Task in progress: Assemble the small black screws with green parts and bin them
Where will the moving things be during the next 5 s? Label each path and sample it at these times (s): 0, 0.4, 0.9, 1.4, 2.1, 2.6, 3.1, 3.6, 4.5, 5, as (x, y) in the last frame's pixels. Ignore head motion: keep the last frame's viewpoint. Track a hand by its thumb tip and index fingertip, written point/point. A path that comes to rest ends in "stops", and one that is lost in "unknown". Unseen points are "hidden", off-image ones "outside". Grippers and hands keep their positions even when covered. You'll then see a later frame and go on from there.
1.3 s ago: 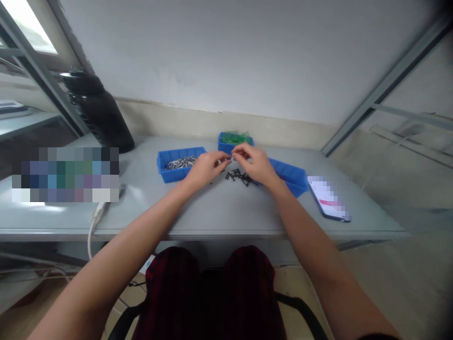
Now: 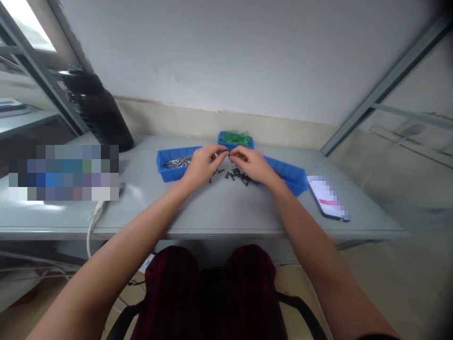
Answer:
small black screw: (229, 153) (231, 155) (229, 153) (230, 155) (276, 171) hidden hidden hidden hidden hidden
small black screw: hidden hidden hidden hidden hidden hidden hidden (228, 161) (223, 151) (223, 155)
left hand: (226, 154)/(228, 152) (228, 161)/(230, 160) (226, 154)/(227, 153) (225, 156)/(227, 155) (226, 179)/(227, 177) (225, 177)/(227, 174) (222, 176)/(225, 177) (221, 165)/(226, 164) (219, 155)/(222, 152) (220, 156)/(222, 154)
right hand: (230, 158)/(229, 160) (232, 153)/(232, 154) (231, 156)/(232, 159) (233, 156)/(233, 159) (278, 170)/(276, 173) (264, 141)/(261, 142) (225, 157)/(219, 156) (229, 148)/(225, 152) (227, 153)/(222, 154) (225, 157)/(222, 161)

